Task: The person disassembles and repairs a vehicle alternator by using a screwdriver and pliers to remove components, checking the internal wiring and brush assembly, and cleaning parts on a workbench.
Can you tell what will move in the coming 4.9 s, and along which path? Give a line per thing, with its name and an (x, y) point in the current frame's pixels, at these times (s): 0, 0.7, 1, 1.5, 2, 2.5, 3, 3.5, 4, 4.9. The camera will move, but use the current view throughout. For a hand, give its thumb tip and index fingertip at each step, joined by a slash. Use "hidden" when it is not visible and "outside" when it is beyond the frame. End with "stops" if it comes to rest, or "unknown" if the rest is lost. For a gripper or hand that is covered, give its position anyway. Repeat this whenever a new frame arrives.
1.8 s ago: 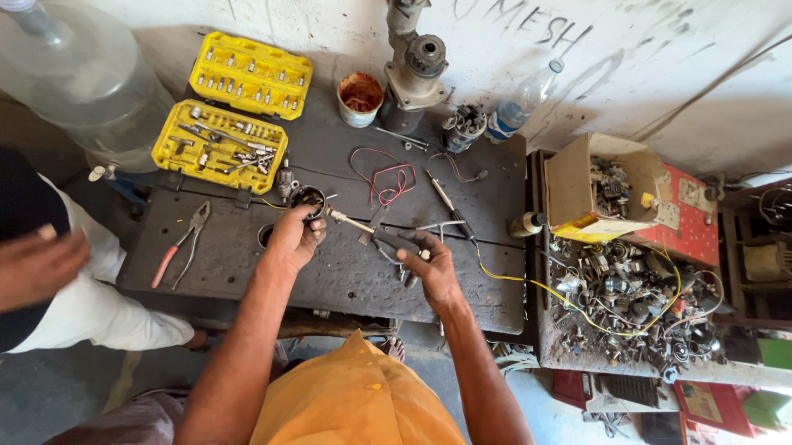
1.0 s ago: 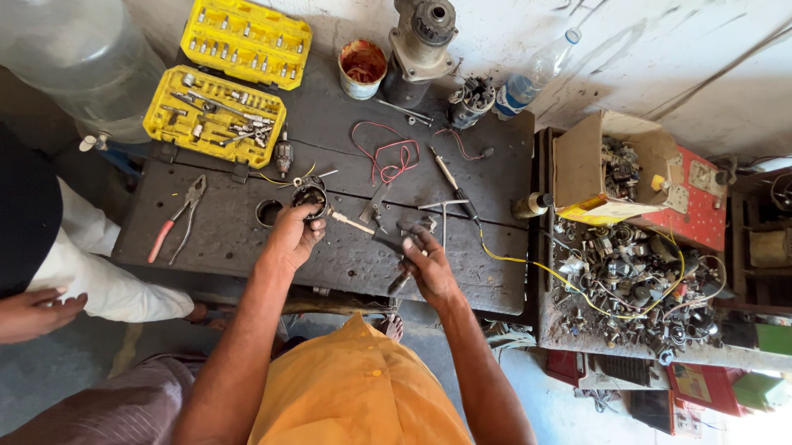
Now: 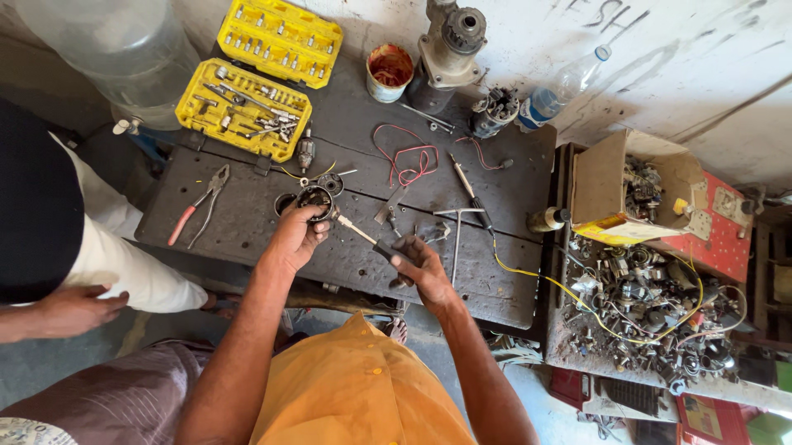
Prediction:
round metal brush housing: (316, 204) (312, 230) (323, 238) (337, 240) (350, 240) (347, 239) (354, 215) (352, 223) (345, 234) (334, 234)
black-handled socket driver with ratchet: (386, 252) (407, 210) (401, 224) stops
left hand: (322, 207)/(325, 203) (315, 234)/(323, 231) (331, 240)/(327, 231) (345, 241)/(339, 228) (355, 248)/(349, 229) (353, 243)/(350, 227) (361, 218)/(356, 207) (359, 226)/(357, 213) (352, 238)/(354, 224) (343, 240)/(341, 229)
right hand: (398, 255)/(391, 249) (411, 222)/(417, 208) (362, 236)/(361, 245) (361, 249)/(353, 260) (358, 266)/(369, 262) (361, 258)/(360, 258) (368, 234)/(378, 227) (367, 243)/(371, 238) (361, 253)/(358, 258) (369, 257)/(377, 241)

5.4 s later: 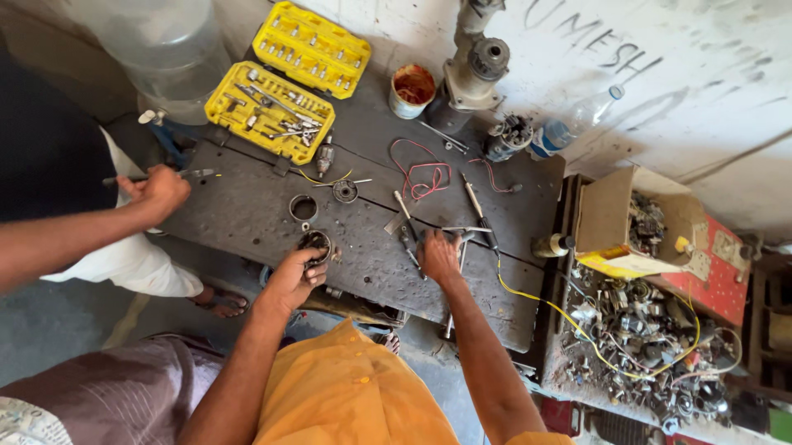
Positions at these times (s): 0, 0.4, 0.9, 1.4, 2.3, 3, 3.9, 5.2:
round metal brush housing: (314, 247) (315, 216) (329, 199) (335, 201) (339, 208) (345, 203) (342, 197) (337, 201)
black-handled socket driver with ratchet: (415, 231) (435, 233) (419, 258) (413, 269) (411, 278) (411, 280) (411, 269) (406, 274)
left hand: (319, 254)/(323, 251) (322, 219)/(327, 217) (335, 200)/(343, 194) (339, 207)/(348, 194) (347, 216)/(349, 205) (350, 211)/(355, 206) (351, 207)/(352, 201) (344, 208)/(348, 203)
right hand: (419, 245)/(426, 235) (427, 241)/(439, 229) (438, 256)/(432, 264) (432, 262)/(417, 265) (414, 290)/(408, 270) (411, 287)/(404, 276) (407, 280)/(416, 258) (401, 290)/(405, 268)

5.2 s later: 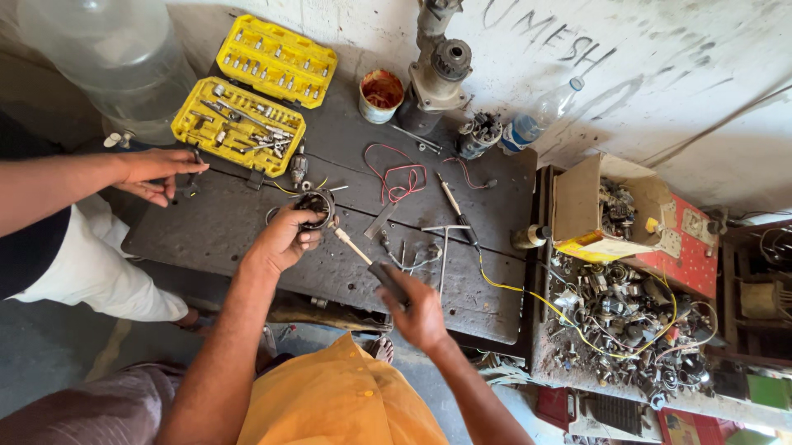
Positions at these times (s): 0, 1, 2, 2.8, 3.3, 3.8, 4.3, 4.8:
round metal brush housing: (313, 210) (314, 218) (294, 250) (326, 259) (343, 263) (367, 262) (430, 285) (431, 273)
black-handled socket driver with ratchet: (384, 276) (382, 282) (404, 249) stops
left hand: (320, 216)/(324, 211) (319, 223)/(323, 221) (298, 252)/(303, 249) (334, 259)/(330, 251) (353, 264)/(350, 252) (374, 268)/(371, 256) (428, 289)/(431, 278) (420, 280)/(430, 266)
right hand: (383, 293)/(385, 271) (387, 281)/(378, 279) (404, 262)/(412, 244) (353, 274)/(356, 269) (362, 279)/(369, 274) (391, 285)/(400, 280) (448, 317)/(452, 317) (444, 310)/(443, 304)

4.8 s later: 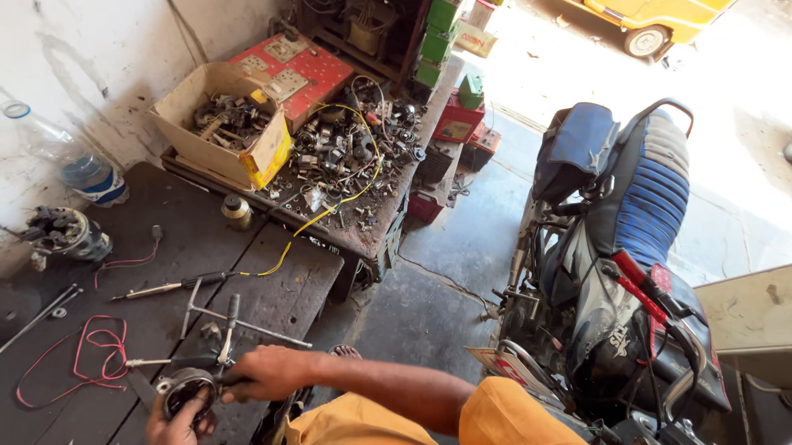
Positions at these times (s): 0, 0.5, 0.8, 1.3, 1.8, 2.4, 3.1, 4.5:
round metal brush housing: (189, 392) outside outside outside outside outside outside outside
left hand: (204, 394)/(192, 376) outside/(168, 443) outside outside outside outside outside outside
right hand: (230, 401)/(229, 391) (207, 436)/(200, 426) outside outside outside outside (132, 429)/(123, 406) outside

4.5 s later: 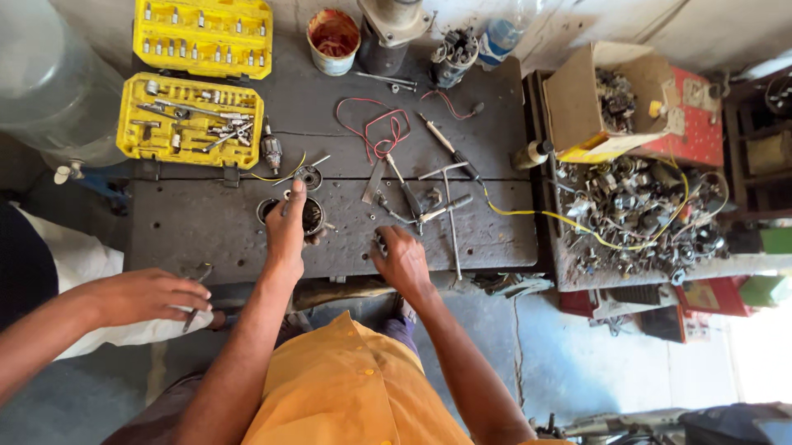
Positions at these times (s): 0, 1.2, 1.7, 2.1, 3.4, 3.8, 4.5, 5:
round metal brush housing: (306, 218) (348, 227) (359, 230) (342, 238) (360, 215) (364, 211) stops
metal T-handle wrench: (452, 219) (452, 219) (452, 219) (452, 219) (414, 191) (401, 207) (426, 197) (431, 187)
small metal washer: hidden (378, 232) (385, 235) (401, 225) stops
left hand: (299, 185)/(310, 211) (337, 199)/(335, 204) (350, 206)/(347, 213) (324, 212)/(338, 227) (346, 187)/(362, 202) (348, 186)/(363, 203) (358, 180)/(373, 201) (347, 192)/(358, 187)
right hand: (373, 248)/(380, 235) (378, 225)/(371, 234) (382, 228)/(379, 232) (411, 222)/(413, 228) (429, 242)/(432, 215) (430, 250)/(433, 224) (449, 246)/(452, 227) (432, 204)/(441, 189)

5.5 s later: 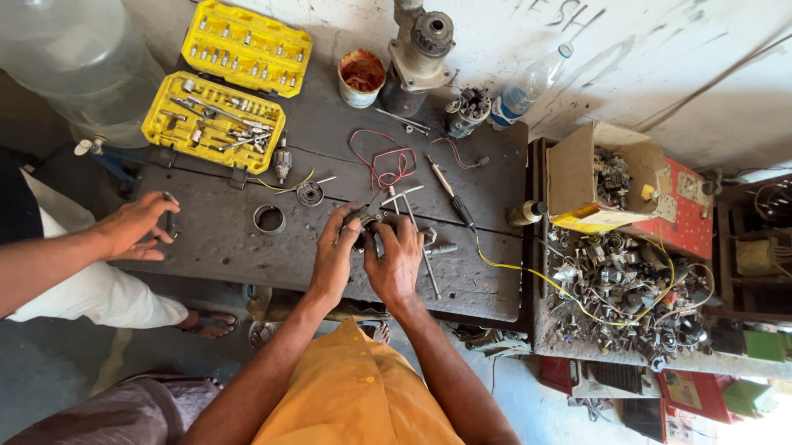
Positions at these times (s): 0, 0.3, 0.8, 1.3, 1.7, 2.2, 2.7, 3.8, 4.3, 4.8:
round metal brush housing: (361, 229) (364, 226) (367, 230) (371, 229) (370, 231) (367, 229) (364, 228) (344, 225) (328, 227) (311, 235)
terminal bolt: hidden hidden hidden hidden hidden hidden hidden (435, 237) (442, 255) (446, 266)
left hand: (356, 223)/(360, 206) (364, 226)/(364, 211) (371, 236)/(367, 211) (372, 241)/(370, 212) (373, 237)/(366, 210) (378, 240)/(365, 207) (369, 236)/(357, 206) (300, 185)/(351, 191) (286, 191)/(335, 194) (286, 210)/(309, 214)
right hand: (367, 235)/(373, 224) (373, 243)/(380, 235) (379, 241)/(387, 230) (385, 240)/(393, 238) (384, 246)/(391, 241) (375, 250)/(383, 232) (371, 254)/(374, 235) (429, 243)/(450, 222) (426, 262)/(476, 228) (432, 275)/(474, 235)

